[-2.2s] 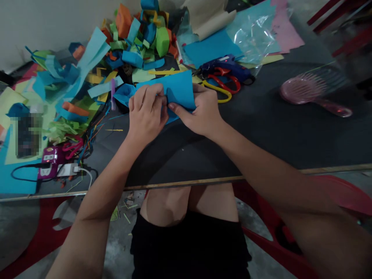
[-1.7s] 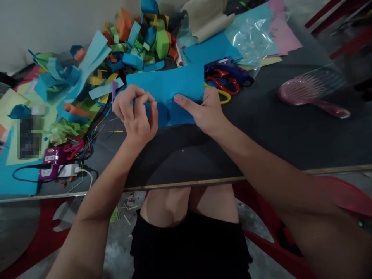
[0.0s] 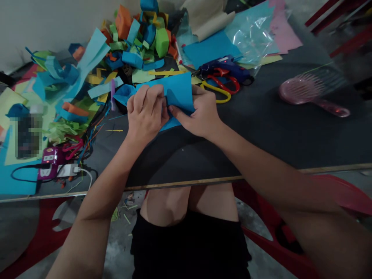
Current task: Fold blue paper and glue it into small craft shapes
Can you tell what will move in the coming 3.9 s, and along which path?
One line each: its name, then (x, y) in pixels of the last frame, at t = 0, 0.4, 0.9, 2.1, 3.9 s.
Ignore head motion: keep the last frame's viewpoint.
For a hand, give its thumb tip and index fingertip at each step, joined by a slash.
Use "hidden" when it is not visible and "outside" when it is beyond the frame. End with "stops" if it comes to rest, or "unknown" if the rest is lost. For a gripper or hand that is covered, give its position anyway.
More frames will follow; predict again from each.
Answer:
blue paper sheet: (170, 95) (168, 95) (168, 91) (165, 95) (180, 78)
left hand: (165, 108)/(165, 102) (165, 107)/(160, 103) (168, 105)/(164, 101) (144, 86)/(134, 104) (167, 112)/(171, 98)
right hand: (165, 111)/(169, 109) (166, 108)/(179, 112) (172, 103)/(178, 106) (171, 94)/(184, 103) unknown

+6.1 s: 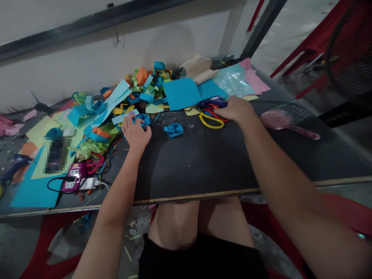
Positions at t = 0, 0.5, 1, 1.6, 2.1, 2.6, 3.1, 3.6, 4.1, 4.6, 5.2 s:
dark blue glue gun: (215, 103) (234, 75) (243, 76) (206, 98) (199, 103) (197, 106) (196, 107) (195, 106) (202, 98) (208, 102) (213, 107)
larger blue folded paper shape: (143, 119) (152, 118) (149, 118) stops
left hand: (145, 128)/(144, 125) (155, 127)/(156, 121) (171, 133)/(168, 130) (174, 133)/(172, 128) (176, 131)/(172, 130) (176, 132)/(172, 131) (177, 132)/(173, 130) (176, 132)/(173, 129) (177, 132)/(173, 131) (176, 131)/(174, 128) (177, 131)/(174, 128)
right hand: (213, 111)/(226, 104) (230, 95)/(234, 90) (227, 93)/(227, 87) (200, 108)/(205, 99) (198, 112)/(198, 101) (196, 114)/(196, 103) (197, 115)/(195, 104) (196, 114)/(196, 104) (197, 109)/(210, 93) (205, 114)/(221, 99) (197, 114)/(198, 106)

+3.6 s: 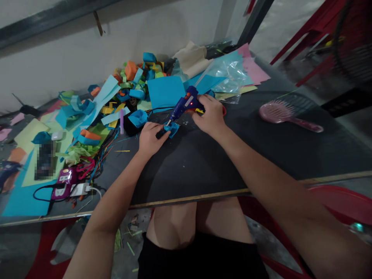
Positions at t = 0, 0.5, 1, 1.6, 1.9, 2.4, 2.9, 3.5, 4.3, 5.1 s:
dark blue glue gun: (187, 103) (194, 93) (202, 97) (207, 102) stops
larger blue folded paper shape: (138, 119) (138, 119) (138, 119) (138, 119) (138, 119) (138, 119) (138, 119) (139, 119) (146, 125) (160, 125)
left hand: (169, 131)/(166, 128) (170, 131)/(166, 129) (169, 130)/(166, 127) (169, 130)/(167, 126) (168, 130)/(165, 129) (167, 128)/(165, 128) (166, 126)/(166, 129) (129, 115)/(127, 112) (137, 120)/(137, 113) (155, 126)/(158, 124)
right hand: (189, 110)/(189, 99) (190, 105)/(203, 87) (200, 110)/(216, 92) (190, 111)/(191, 102) (172, 131)/(169, 125) (170, 128)/(166, 126) (167, 129)/(164, 125) (168, 126)/(166, 128) (165, 132)/(164, 133) (167, 130)/(163, 131)

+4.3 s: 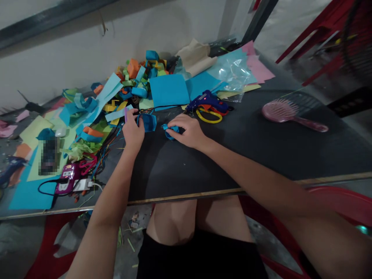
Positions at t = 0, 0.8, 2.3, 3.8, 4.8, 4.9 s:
small blue paper shape: (171, 131) (171, 133) hidden hidden (176, 120) (175, 121)
larger blue folded paper shape: (148, 122) (162, 123) (167, 120) stops
left hand: (139, 118)/(139, 111) (156, 124)/(160, 122) (159, 127)/(164, 118) (161, 126)/(162, 119) (162, 123)/(163, 119) (162, 123)/(163, 119)
right hand: (167, 130)/(165, 130) (168, 128)/(165, 129) (168, 125)/(168, 129) (169, 125)/(169, 127) (172, 119)/(174, 108) (171, 121)/(172, 107)

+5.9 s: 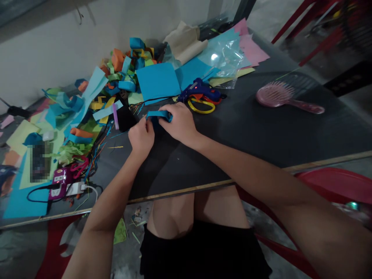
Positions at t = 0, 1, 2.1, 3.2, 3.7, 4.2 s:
small blue paper shape: hidden (167, 127) (167, 129) (153, 119) (160, 112) hidden
larger blue folded paper shape: (158, 115) (159, 115) (160, 116) (140, 113) (153, 111) (154, 114)
left hand: (147, 120)/(151, 121) (150, 120)/(151, 117) (150, 121)/(149, 114) (132, 113)/(131, 111) (154, 126)/(145, 100) (144, 113)/(152, 108)
right hand: (162, 118)/(158, 114) (161, 117)/(159, 115) (162, 118)/(158, 117) (149, 127)/(154, 106) (159, 123)/(164, 88) (155, 127)/(157, 98)

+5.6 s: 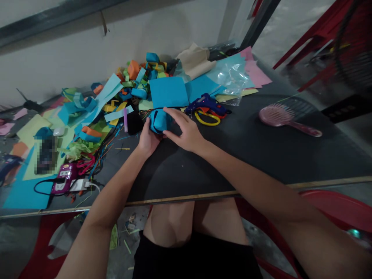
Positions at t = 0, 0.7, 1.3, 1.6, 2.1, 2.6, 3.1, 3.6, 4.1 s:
dark blue glue gun: (207, 103) (207, 103) (207, 103) (207, 103) (210, 92) (222, 79) (212, 95) stops
larger blue folded paper shape: (159, 121) (159, 121) (156, 120) (164, 130) (169, 130) (169, 132) (169, 137) (170, 135) (167, 130)
left hand: (148, 116)/(164, 114) (150, 116)/(165, 113) (147, 115)/(158, 115) (167, 137)/(163, 121) (172, 139)/(168, 122) (172, 140)/(169, 122) (173, 146)/(174, 128) (174, 143)/(173, 119) (168, 133)/(169, 117)
right hand: (167, 130)/(162, 109) (163, 134)/(155, 117) (172, 123)/(175, 91) (212, 98)/(232, 75) (216, 101)/(223, 95) (224, 95)/(230, 93) (215, 105)/(225, 95) (219, 100)/(229, 88) (177, 139)/(173, 119)

